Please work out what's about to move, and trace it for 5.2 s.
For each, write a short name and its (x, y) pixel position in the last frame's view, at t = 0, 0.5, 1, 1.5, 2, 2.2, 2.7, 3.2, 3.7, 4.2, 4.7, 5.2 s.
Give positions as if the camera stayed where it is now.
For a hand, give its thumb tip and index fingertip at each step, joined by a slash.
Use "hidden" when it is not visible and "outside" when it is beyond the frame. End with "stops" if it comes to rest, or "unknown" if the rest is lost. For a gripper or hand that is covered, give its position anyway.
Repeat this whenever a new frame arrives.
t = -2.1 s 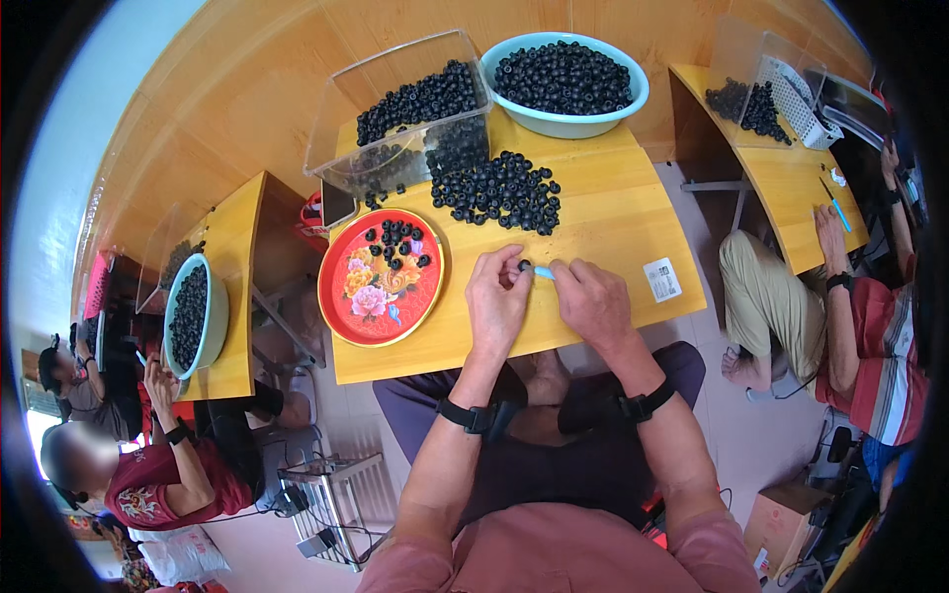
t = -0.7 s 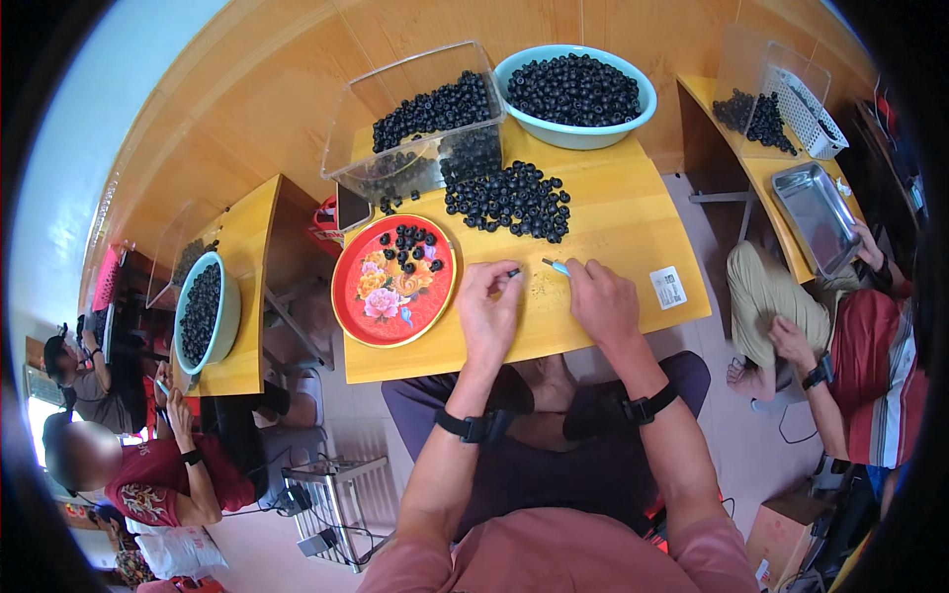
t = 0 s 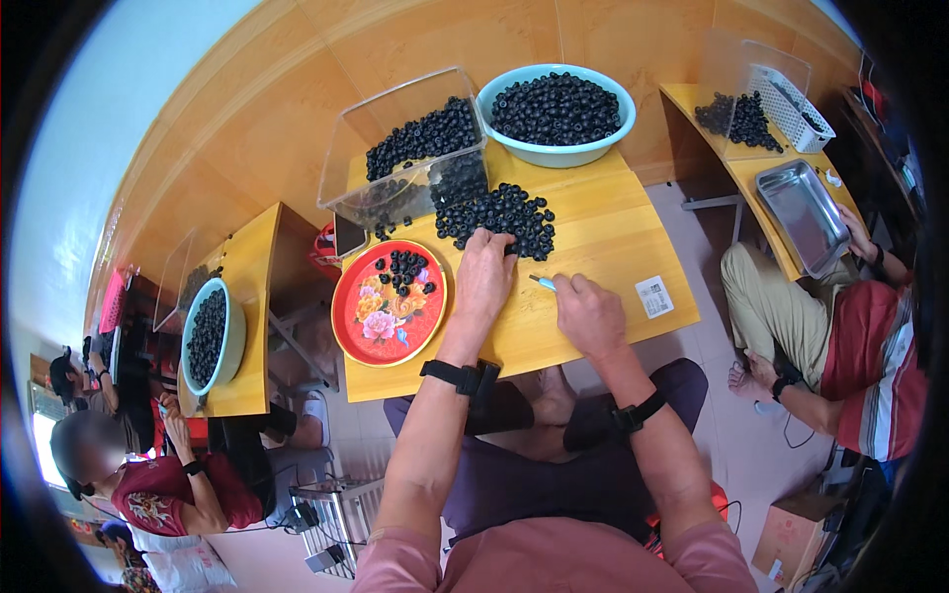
small black dried fruit: (510, 249) (516, 284) (522, 293) (524, 294) (521, 293) (518, 291) (461, 282) hidden hidden hidden hidden hidden
small black dried fruit: hidden hidden hidden hidden hidden hidden hidden hidden hidden (499, 248) (492, 267) (487, 268)
left hand: (513, 257)/(509, 236) (520, 290)/(511, 279) (526, 298)/(518, 282) (527, 300)/(518, 279) (526, 300)/(511, 281) (522, 298)/(508, 280) (467, 284)/(460, 277) (636, 545)/(676, 535) outside (503, 253)/(496, 242) (501, 269)/(492, 261) (499, 270)/(489, 259)

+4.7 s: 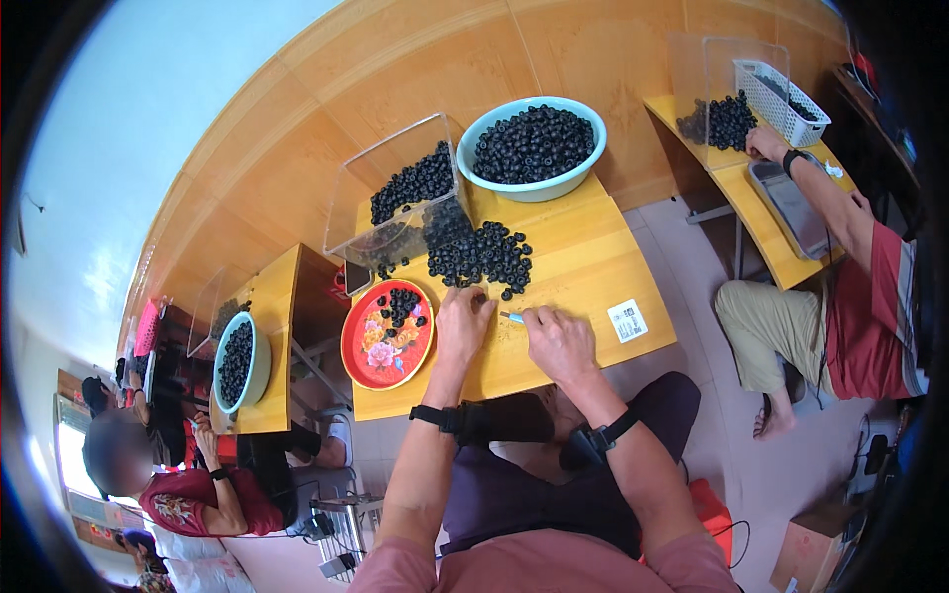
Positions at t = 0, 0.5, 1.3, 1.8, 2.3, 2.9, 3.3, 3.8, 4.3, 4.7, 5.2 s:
small knife with light blue handle: (516, 317) (521, 315) (538, 321) (533, 316) (540, 309) (525, 328) (525, 325) (527, 320) (527, 320) (528, 320) (523, 327)
small black dried fruit: (479, 299) (475, 300) (491, 308) (482, 305) (494, 313) (509, 323) (510, 322) (502, 320) (503, 320) (497, 322) (505, 322)
left hand: (487, 301)/(479, 293) (486, 302)/(477, 292) (497, 310)/(495, 301) (492, 305)/(489, 297) (505, 325)/(502, 320) stops

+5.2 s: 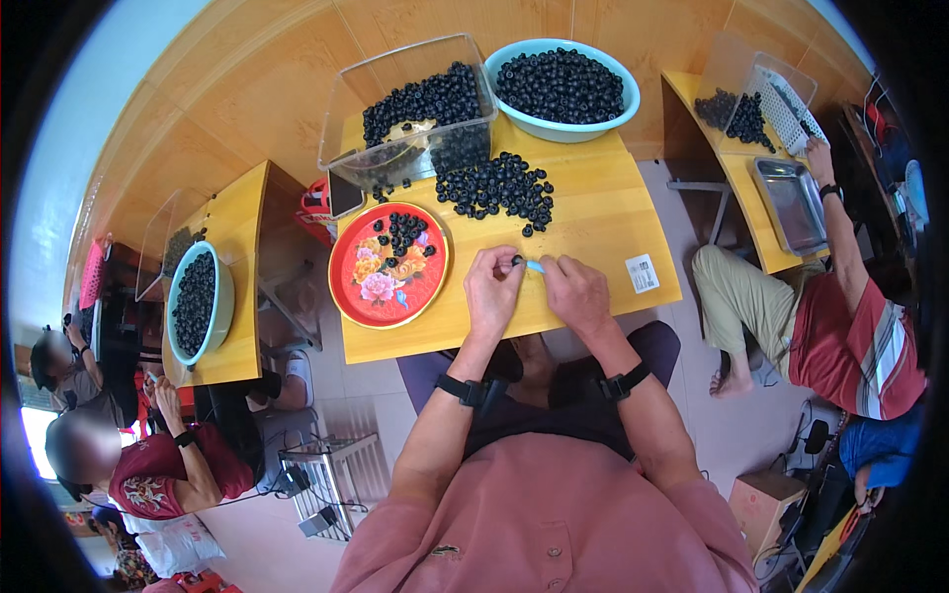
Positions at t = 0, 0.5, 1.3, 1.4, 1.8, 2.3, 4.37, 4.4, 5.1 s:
small knife with light blue handle: (535, 267) (535, 267) (545, 256) (543, 255) (555, 245) (548, 252) (539, 259) stops
small black dried fruit: (516, 259) (517, 261) (452, 242) (431, 233) hidden hidden hidden hidden hidden
small black dried fruit: (528, 230) (528, 230) (528, 230) (528, 230) (524, 227) (518, 252) stops
left hand: (520, 264)/(512, 252) (521, 266)/(514, 251) (458, 247)/(451, 237) (437, 238)/(431, 225) (527, 233)/(514, 222) (522, 259)/(517, 250) stops
right hand: (549, 272)/(548, 265) (548, 272)/(547, 263) (557, 264)/(556, 260) (557, 262)/(556, 257) (563, 255)/(565, 249) (556, 259)/(558, 253) (553, 266)/(554, 263) stops

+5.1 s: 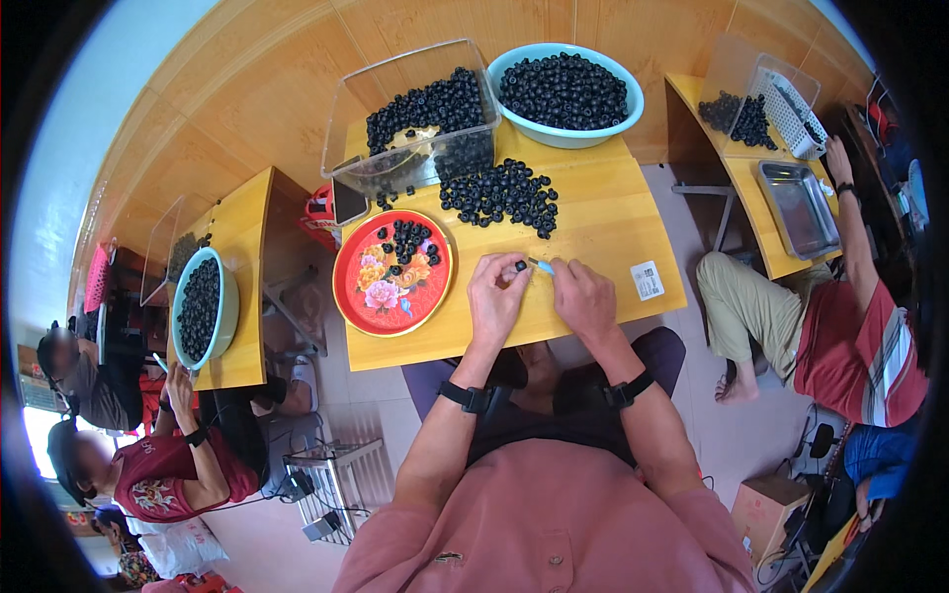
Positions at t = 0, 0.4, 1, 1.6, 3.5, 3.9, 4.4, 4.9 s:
small black dried fruit: (483, 222) (483, 222) (483, 222) (483, 222) (517, 265) stops

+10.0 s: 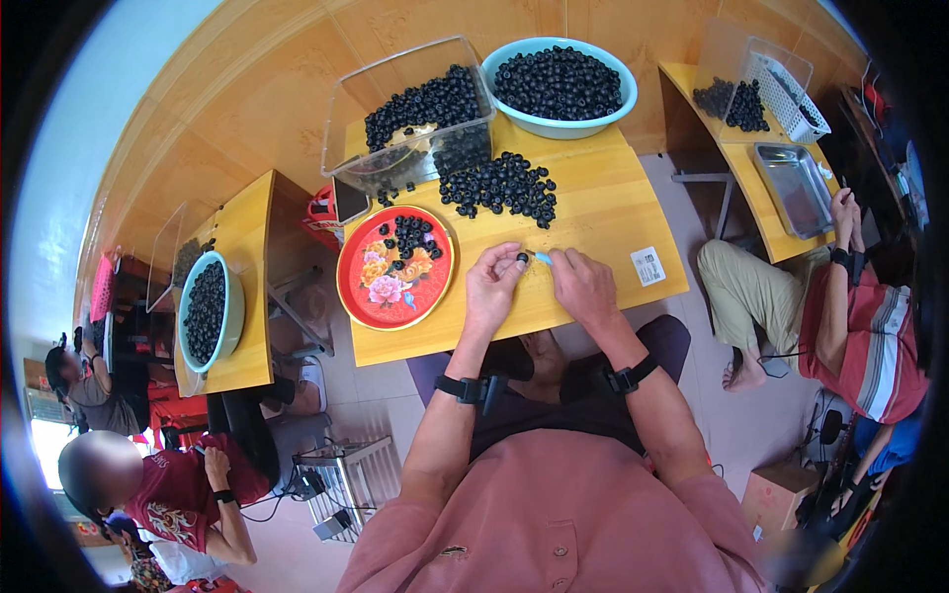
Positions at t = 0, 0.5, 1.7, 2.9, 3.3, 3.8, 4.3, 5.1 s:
small black dried fruit: (522, 258) (520, 259) (524, 259) (522, 259) (516, 256) (433, 228) hidden hidden
left hand: (522, 263)/(519, 248) (526, 264)/(518, 252) (525, 266)/(518, 252) (525, 266)/(518, 251) (520, 262)/(517, 251) (438, 234)/(432, 221) (483, 220)/(474, 212) (516, 261)/(507, 250)

